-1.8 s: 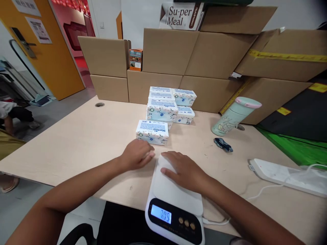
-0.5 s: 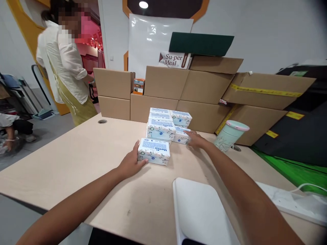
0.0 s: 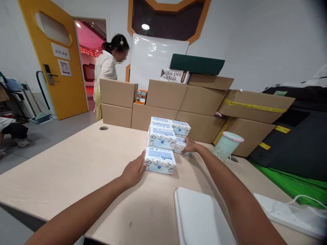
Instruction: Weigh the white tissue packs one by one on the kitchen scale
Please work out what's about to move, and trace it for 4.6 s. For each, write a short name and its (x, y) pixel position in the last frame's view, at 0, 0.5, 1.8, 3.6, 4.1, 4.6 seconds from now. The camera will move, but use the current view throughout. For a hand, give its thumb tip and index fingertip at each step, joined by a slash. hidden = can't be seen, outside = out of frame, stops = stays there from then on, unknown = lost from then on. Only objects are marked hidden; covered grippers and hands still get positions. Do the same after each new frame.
white floral tissue pack: (180, 144) (190, 157) (221, 208) stops
left hand: (146, 164)/(143, 150) (148, 167)/(142, 152) (179, 202)/(173, 176) (174, 168)/(180, 165) (180, 166)/(197, 180) (161, 160)/(178, 167)
right hand: (182, 153)/(182, 142) (190, 164)/(195, 156) (259, 218)/(228, 171) (250, 184)/(228, 181) (247, 182)/(223, 177) (239, 178)/(220, 178)

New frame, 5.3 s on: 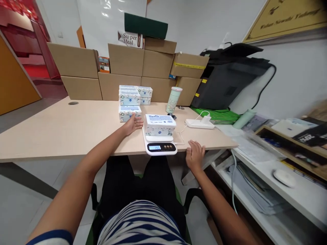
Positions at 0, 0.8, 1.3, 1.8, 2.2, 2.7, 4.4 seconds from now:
white floral tissue pack: (160, 125) (160, 125) (161, 124) (127, 102) (132, 105) (129, 104) (132, 107)
left hand: (134, 111)/(142, 117) (137, 111)/(144, 119) (154, 128)/(150, 117) (124, 110)/(118, 100) (120, 116)/(122, 112) (121, 118)/(121, 115) (128, 125)/(121, 113)
right hand: (190, 146)/(189, 140) (190, 149)/(188, 142) (181, 118)/(172, 125) (134, 106)/(135, 96) (142, 111)/(139, 102) (142, 111)/(137, 106) (138, 98)/(136, 96)

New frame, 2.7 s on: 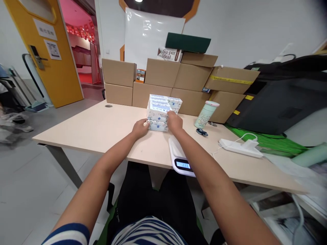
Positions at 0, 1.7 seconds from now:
left hand: (148, 123)/(149, 120) (154, 131)/(149, 118)
right hand: (172, 120)/(166, 114) (167, 106)/(165, 103)

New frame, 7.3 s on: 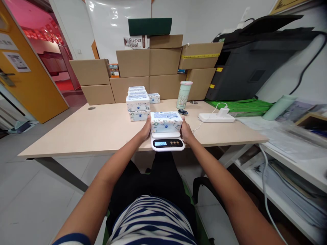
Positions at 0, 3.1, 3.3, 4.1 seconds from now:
white floral tissue pack: (166, 122) hidden (141, 119) (141, 119)
right hand: (183, 115)/(171, 120) (151, 131)/(153, 125) (154, 132)/(155, 126) (154, 126)/(157, 119)

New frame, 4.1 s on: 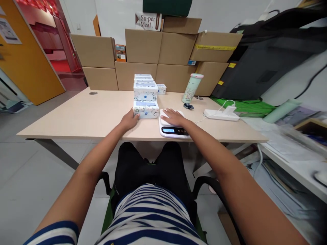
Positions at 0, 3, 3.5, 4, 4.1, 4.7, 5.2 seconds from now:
white floral tissue pack: (161, 89) (170, 56) (180, 57) (152, 80) (152, 92) (176, 113) (183, 111)
left hand: (139, 115)/(137, 108) (116, 92)/(119, 97) (156, 101)/(142, 76) (147, 98)/(130, 75) (147, 107)/(134, 87) (174, 126)/(163, 110) (176, 125)/(167, 113)
right hand: (160, 116)/(162, 111) (175, 60)/(178, 67) (201, 50)/(190, 55) unknown

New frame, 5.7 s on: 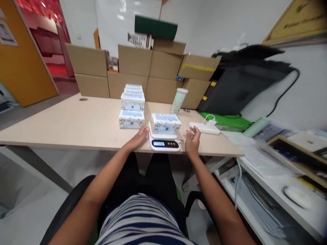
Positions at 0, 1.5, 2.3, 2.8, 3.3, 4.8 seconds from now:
left hand: (150, 126)/(146, 120) (150, 126)/(145, 120) (151, 129)/(150, 121) (149, 129)/(149, 121) (141, 121)/(149, 123) (154, 127)/(146, 121)

